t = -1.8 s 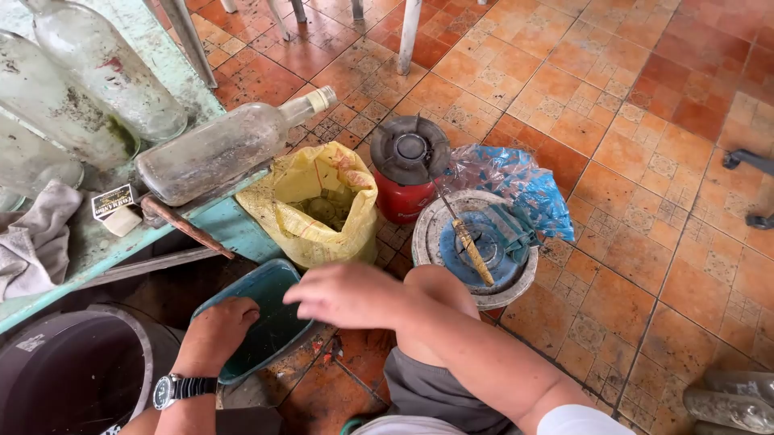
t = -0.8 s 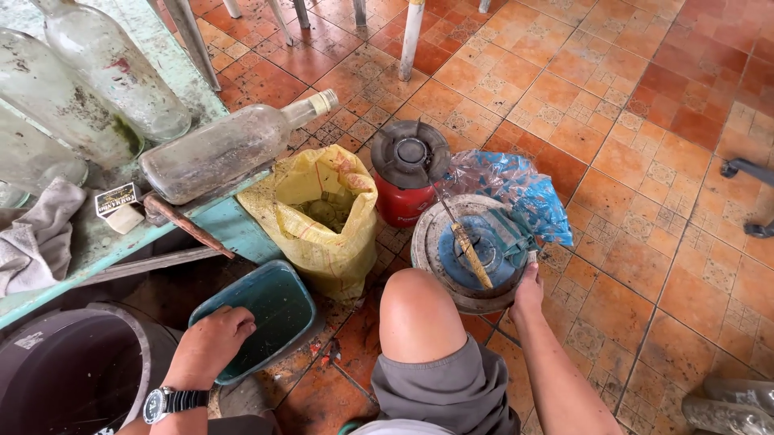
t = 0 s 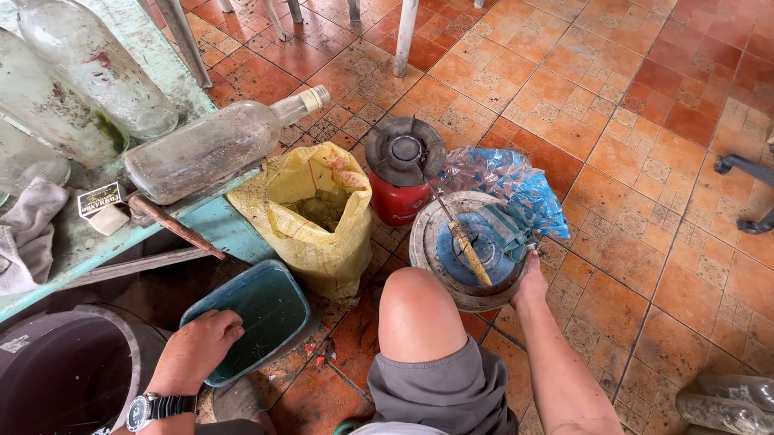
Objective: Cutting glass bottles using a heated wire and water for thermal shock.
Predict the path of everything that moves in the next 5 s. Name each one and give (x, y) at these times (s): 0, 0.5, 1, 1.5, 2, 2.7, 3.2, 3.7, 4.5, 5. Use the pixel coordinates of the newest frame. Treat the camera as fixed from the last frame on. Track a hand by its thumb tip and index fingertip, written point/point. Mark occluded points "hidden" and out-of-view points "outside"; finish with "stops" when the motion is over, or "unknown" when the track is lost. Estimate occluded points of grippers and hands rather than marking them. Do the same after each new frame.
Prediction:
metal ring rod with yellow handle: (450, 217) (450, 217) (450, 217) (450, 217) (450, 217) (450, 217) (452, 218) (462, 207) (371, 180) (323, 231)
left hand: (237, 329)/(240, 331) (240, 327)/(242, 330) (243, 328)/(245, 326) (239, 330)/(242, 332) (245, 328)/(246, 327) (246, 330)/(247, 328) (245, 334)/(246, 334) (258, 323)/(258, 324) (196, 205)/(158, 159) (207, 182)/(176, 116)
right hand: (534, 249)/(526, 269) (535, 237)/(529, 256) (548, 252)/(551, 259) (517, 259)/(522, 254) (513, 262)/(521, 259) (520, 264)/(526, 261) (453, 249)/(470, 231) (466, 234)/(475, 232) (389, 233)/(376, 243) (343, 270)/(337, 292)

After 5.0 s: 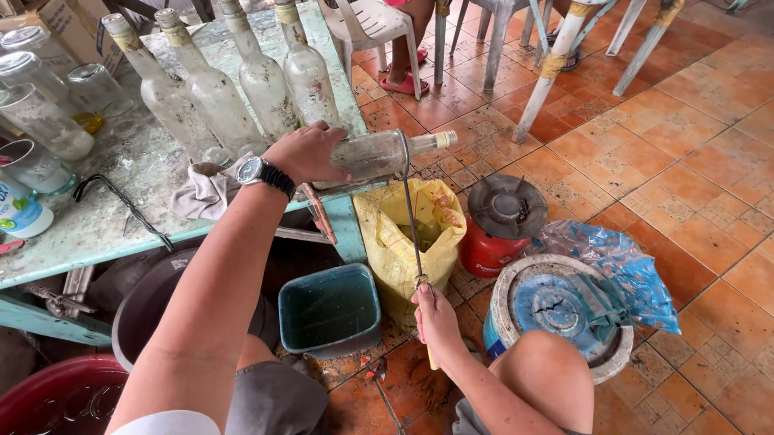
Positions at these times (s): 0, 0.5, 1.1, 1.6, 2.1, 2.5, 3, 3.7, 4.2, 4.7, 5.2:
left hand: (350, 181)/(345, 132) (348, 183)/(342, 142) (349, 187)/(339, 147) (354, 183)/(347, 141) (356, 182)/(347, 142) (350, 185)/(347, 140) (353, 183)/(350, 134) (353, 180)/(345, 131) (343, 181)/(345, 134) stops

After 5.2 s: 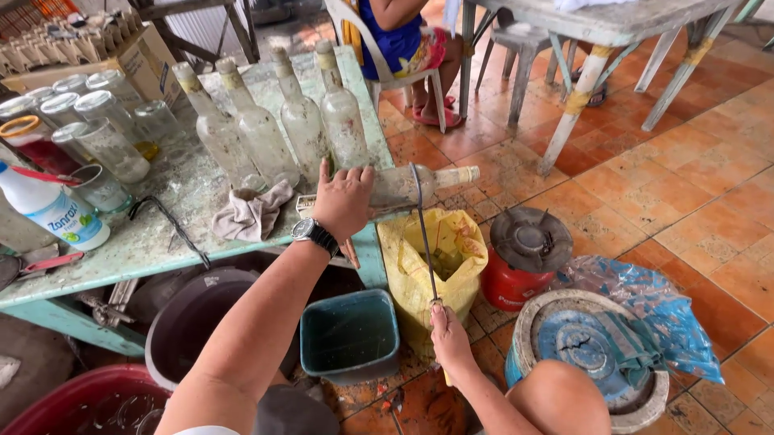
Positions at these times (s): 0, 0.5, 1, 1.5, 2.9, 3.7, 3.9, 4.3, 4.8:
left hand: (373, 211)/(370, 170) (373, 212)/(370, 173) (369, 207)/(370, 168) (372, 206)/(369, 168) (358, 199)/(369, 167) (366, 208)/(370, 166) (367, 207)/(370, 168) (369, 212)/(367, 169) (371, 213)/(367, 168)

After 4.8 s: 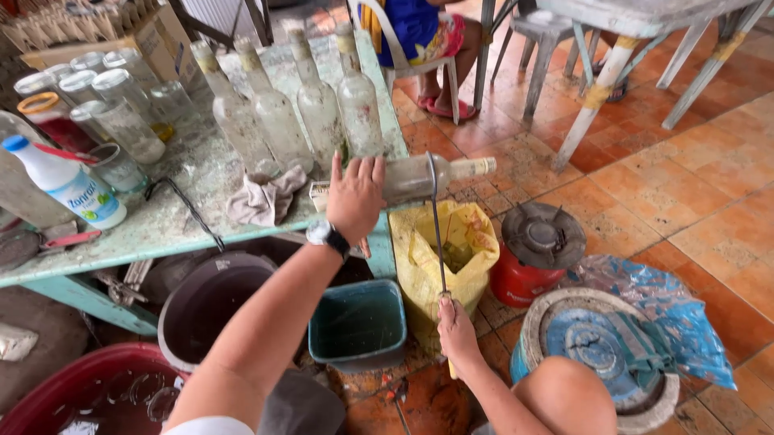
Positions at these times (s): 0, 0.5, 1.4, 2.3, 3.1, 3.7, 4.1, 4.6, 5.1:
clear glass bottle: (404, 178) (405, 177) (403, 178) (401, 179) (411, 175) (425, 173) (423, 174) (363, 245) (351, 310)
metal ring rod with yellow handle: (441, 265) (441, 263) (442, 263) (443, 263) (446, 266) (450, 271) (476, 283) (492, 273) (483, 259)
left hand: (385, 202)/(382, 156) (383, 196)/(385, 156) (384, 195)/(381, 162) (382, 204)/(374, 158) (388, 196)/(379, 156) (416, 190)/(400, 146) (407, 188)/(397, 145) (346, 269)/(329, 214) (344, 316)/(346, 286)
right hand: (446, 296)/(439, 319) (446, 296)/(442, 318) (447, 297)/(442, 317) (447, 296)/(443, 318) (455, 299)/(444, 321) (457, 302)/(445, 327) (477, 306)/(463, 327) (490, 298)/(471, 315) (483, 290)/(464, 306)

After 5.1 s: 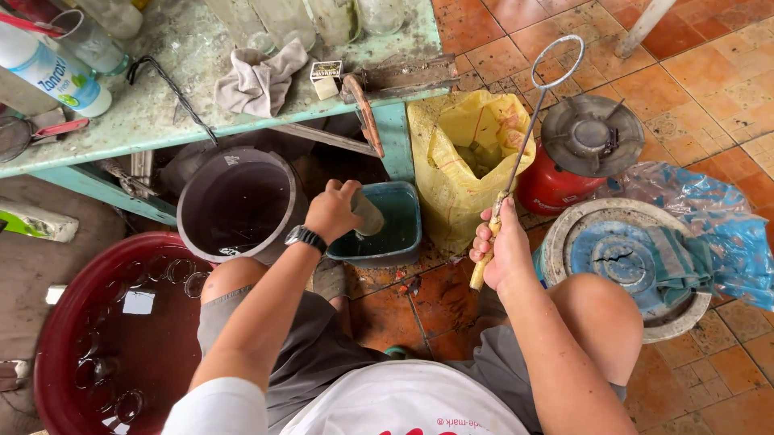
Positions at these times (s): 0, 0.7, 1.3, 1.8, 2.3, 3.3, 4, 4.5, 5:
clear glass bottle: (364, 214) (352, 198) (313, 173) (308, 177) stops
metal ring rod with yellow handle: (516, 163) (525, 165) (514, 160) (620, 99) (638, 207) (604, 201) stops
left hand: (356, 220)/(358, 188) (351, 208)/(337, 172) (299, 182)/(268, 152) (286, 184)/(268, 172) (286, 186)/(266, 174) (281, 189)/(263, 176) stops
right hand: (510, 200)/(486, 217) (521, 201)/(495, 216) (509, 204)/(487, 219) (597, 177)/(600, 176) (637, 261)/(656, 254) (603, 245)/(622, 240) (601, 248)/(619, 240) (601, 247)/(615, 242) (592, 250)/(621, 242)

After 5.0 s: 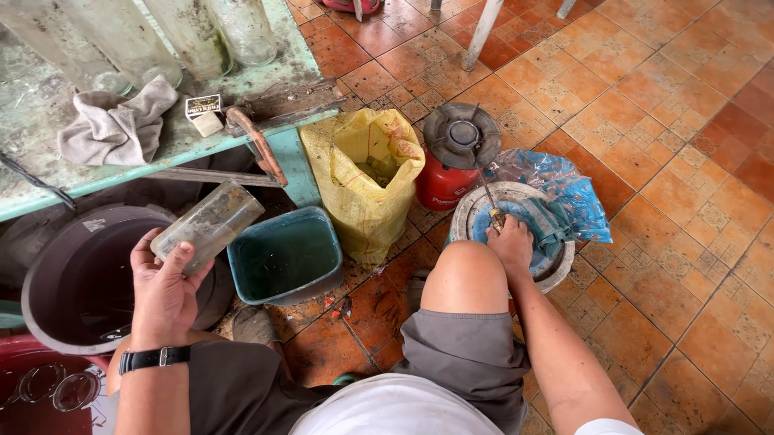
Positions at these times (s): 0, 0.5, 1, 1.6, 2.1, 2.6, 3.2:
clear glass bottle: (209, 226) (207, 229) (88, 260) outside outside hidden hidden
left hand: (185, 243)/(159, 232) (184, 241)/(152, 234) (40, 313)/(58, 291) outside outside outside outside
right hand: (491, 229)/(509, 217) (490, 203)/(507, 191) (397, 234)/(392, 217) (400, 242)/(401, 231) unknown

